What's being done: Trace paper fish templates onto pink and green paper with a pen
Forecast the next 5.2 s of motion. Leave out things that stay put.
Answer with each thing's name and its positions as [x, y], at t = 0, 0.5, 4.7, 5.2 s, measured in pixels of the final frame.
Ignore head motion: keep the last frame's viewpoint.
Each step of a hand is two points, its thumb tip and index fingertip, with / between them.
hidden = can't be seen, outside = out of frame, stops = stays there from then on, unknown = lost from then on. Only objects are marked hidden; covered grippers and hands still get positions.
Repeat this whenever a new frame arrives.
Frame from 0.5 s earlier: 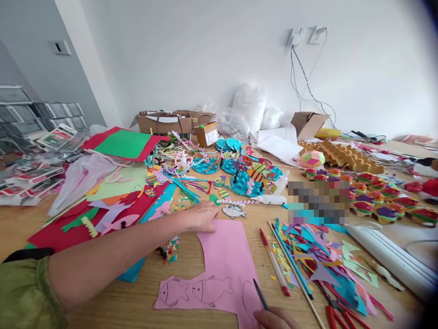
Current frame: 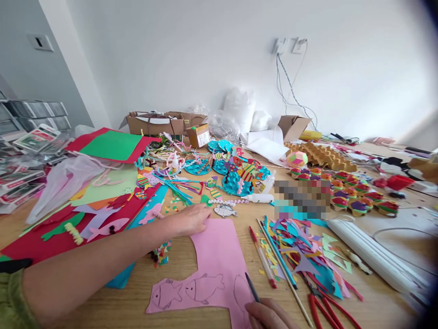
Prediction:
light green paper sheet: [112, 184] [112, 184] [101, 161] [87, 147]
left hand: [204, 225]/[206, 222] [202, 225]/[205, 226] [86, 160]/[84, 156] [46, 142]/[51, 143]

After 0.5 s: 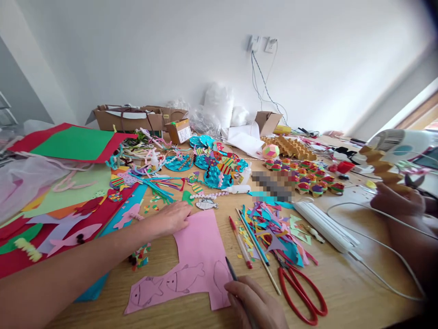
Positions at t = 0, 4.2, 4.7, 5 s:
light green paper sheet: [72, 190] [62, 162] [39, 146] [55, 114]
left hand: [184, 220]/[187, 222] [40, 162]/[37, 157] outside outside/[15, 114]

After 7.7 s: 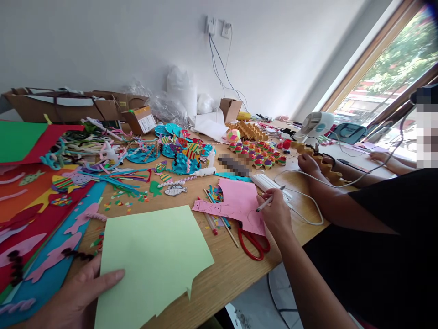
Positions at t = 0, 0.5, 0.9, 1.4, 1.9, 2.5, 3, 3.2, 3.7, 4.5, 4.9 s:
black-tipped clear pen: [270, 199] [208, 263] [195, 276] [195, 272] [204, 258] [204, 260] [205, 261] [207, 263] [206, 262] [207, 277] [207, 285]
light green paper sheet: hidden [154, 267] [163, 269] [163, 265] [162, 264] [163, 277] [166, 278] [168, 279] [169, 279] [167, 276] [166, 275]
right hand: [258, 196]/[265, 194] [195, 256]/[191, 250] [188, 272]/[182, 266] [192, 264]/[183, 262] [195, 254]/[190, 244] [197, 255]/[191, 246] [198, 256]/[193, 246] [201, 256]/[194, 250] [200, 255]/[195, 247] [199, 267]/[192, 258] [197, 272]/[191, 264]

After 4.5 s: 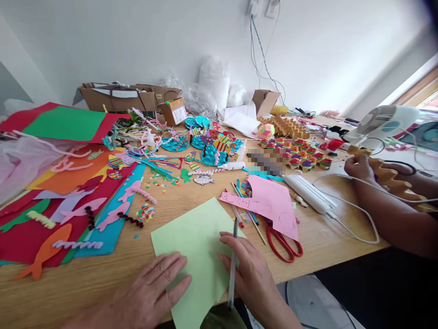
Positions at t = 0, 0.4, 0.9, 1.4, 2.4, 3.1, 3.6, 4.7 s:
black-tipped clear pen: [233, 262] [234, 269] [274, 253] [280, 242] [293, 223] [248, 273] [254, 256] [254, 210]
light green paper sheet: [196, 252] [197, 251] [204, 208] [203, 220] [218, 226] [190, 245] [196, 240] [204, 235]
left hand: [165, 311]/[192, 281] [188, 283]/[197, 289] [204, 174]/[189, 188] [183, 185]/[184, 185] [192, 212]/[197, 200] [180, 209]/[192, 207] [183, 203]/[197, 202] [187, 287]/[210, 247]
right hand: [226, 252]/[220, 242] [224, 256]/[218, 247] [239, 229]/[240, 229] [253, 222]/[253, 222] [266, 206]/[271, 208] [241, 260]/[233, 257] [246, 244]/[242, 239] [255, 207]/[248, 208]

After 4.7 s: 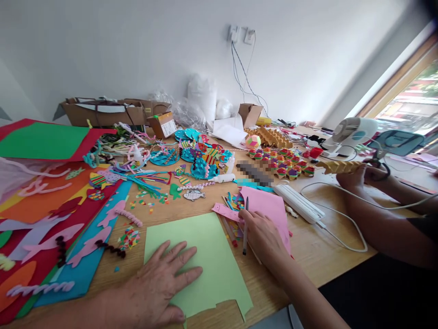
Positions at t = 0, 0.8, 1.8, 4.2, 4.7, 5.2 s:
black-tipped clear pen: [246, 226] [208, 262] [211, 253] hidden hidden [209, 252]
light green paper sheet: [195, 260] [184, 255] stops
left hand: [176, 328]/[202, 273] [160, 257]/[155, 266] [149, 176]/[150, 172] [155, 164]/[156, 160] [154, 167]/[155, 163] [149, 153]/[156, 146]
right hand: [247, 223]/[240, 223] [202, 257]/[197, 265] [204, 253]/[200, 261] unknown

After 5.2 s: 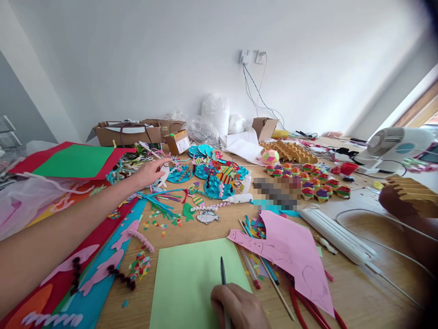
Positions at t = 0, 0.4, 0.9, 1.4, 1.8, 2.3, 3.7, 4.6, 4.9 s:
black-tipped clear pen: [225, 294] [254, 297] [233, 303] [229, 309] [213, 321] outside outside outside outside
white paper fish template: [163, 174] [180, 214] [190, 293] [189, 303] outside outside outside outside outside
left hand: [164, 172]/[171, 165] [181, 201]/[176, 200] [185, 271]/[179, 269] [161, 287]/[163, 290] outside outside outside outside outside
right hand: [221, 297]/[214, 308] [233, 277]/[231, 273] [204, 292]/[213, 283] [205, 302]/[209, 297] [199, 316]/[196, 320] [195, 321]/[186, 321] outside outside outside

